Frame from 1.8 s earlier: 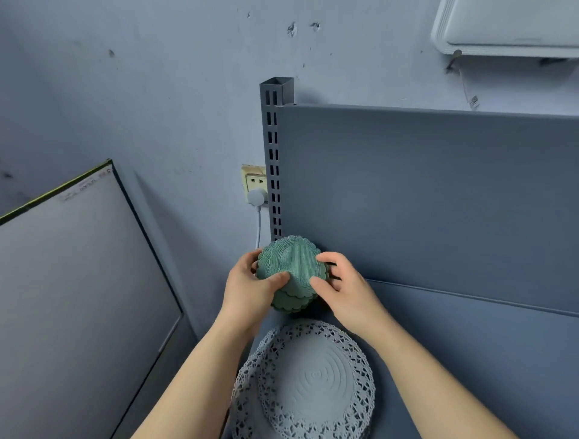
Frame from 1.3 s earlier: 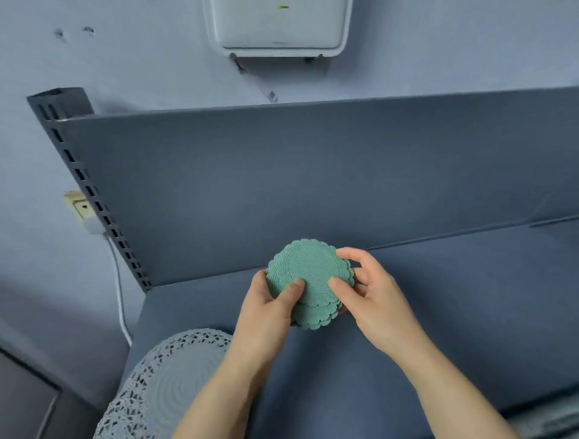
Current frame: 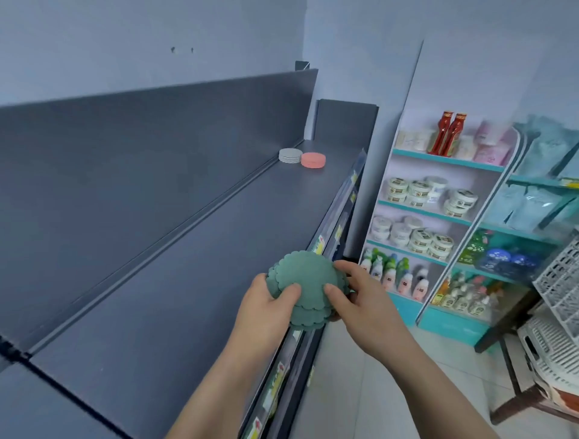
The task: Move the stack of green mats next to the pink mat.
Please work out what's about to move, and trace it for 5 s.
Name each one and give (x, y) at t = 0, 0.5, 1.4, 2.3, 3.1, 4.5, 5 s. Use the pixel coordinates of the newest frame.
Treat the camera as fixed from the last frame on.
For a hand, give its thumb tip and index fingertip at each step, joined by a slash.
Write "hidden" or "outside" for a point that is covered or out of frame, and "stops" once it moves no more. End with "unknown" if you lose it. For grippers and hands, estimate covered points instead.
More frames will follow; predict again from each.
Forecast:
stack of green scalloped mats: (307, 287) (346, 208) (347, 157) (345, 148) (348, 149) stops
left hand: (295, 282)/(290, 278) (339, 204)/(335, 204) (341, 158)/(337, 159) (342, 155)/(340, 146) (343, 156)/(337, 149) (344, 160)/(335, 153) (342, 161)/(332, 153)
right hand: (324, 284)/(327, 260) (357, 206)/(358, 195) (351, 157)/(350, 150) (343, 156)/(334, 146) stops

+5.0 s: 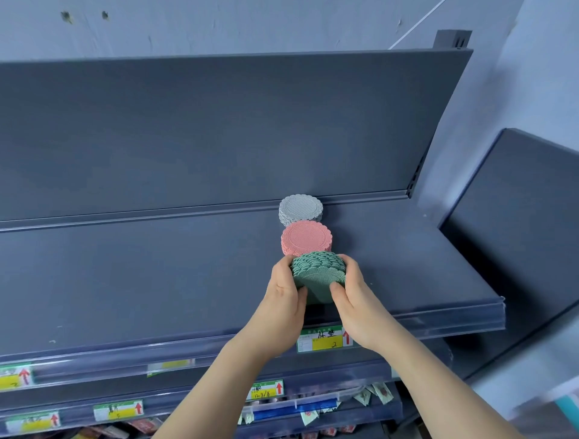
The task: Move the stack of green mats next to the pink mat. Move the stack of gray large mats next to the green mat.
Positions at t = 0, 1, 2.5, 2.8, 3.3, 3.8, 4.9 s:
stack of green scalloped mats: (318, 277) (313, 284) stops
left hand: (301, 283)/(297, 252) (298, 280)/(290, 274) (251, 269)/(248, 267) (112, 312)/(110, 317) outside outside outside
right hand: (333, 277)/(331, 251) (331, 277)/(329, 262) (287, 259)/(287, 259) (143, 291)/(147, 290) outside outside outside

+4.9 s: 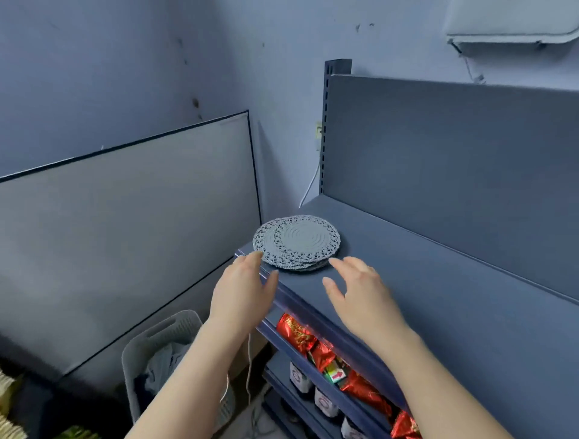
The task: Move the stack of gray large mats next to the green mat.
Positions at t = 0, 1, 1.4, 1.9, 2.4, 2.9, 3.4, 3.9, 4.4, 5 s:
stack of large gray lace-edged mats: (297, 242) (299, 238) (300, 224) (409, 290) hidden hidden hidden hidden hidden hidden
left hand: (276, 267)/(262, 250) (294, 231)/(291, 227) (293, 218)/(296, 207) (395, 276)/(403, 259) unknown
right hand: (326, 275)/(330, 254) (303, 247)/(316, 226) (305, 236)/(327, 211) (419, 309)/(482, 291) unknown

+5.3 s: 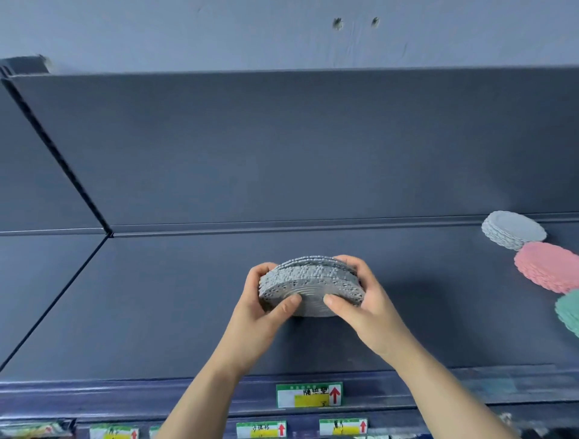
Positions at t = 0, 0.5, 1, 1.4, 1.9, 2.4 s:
stack of large gray lace-edged mats: (312, 286) (314, 278) (311, 279) (318, 274) (318, 271) (308, 282)
left hand: (299, 298)/(287, 273) (286, 289)/(281, 274) (278, 294)/(277, 281) (280, 293)/(281, 280) (280, 278)/(284, 268) (274, 279)/(268, 293)
right hand: (328, 298)/(330, 266) (334, 284)/(335, 268) (339, 285)/(332, 267) (344, 278)/(343, 253) (343, 267)/(347, 270) (329, 274)/(336, 274)

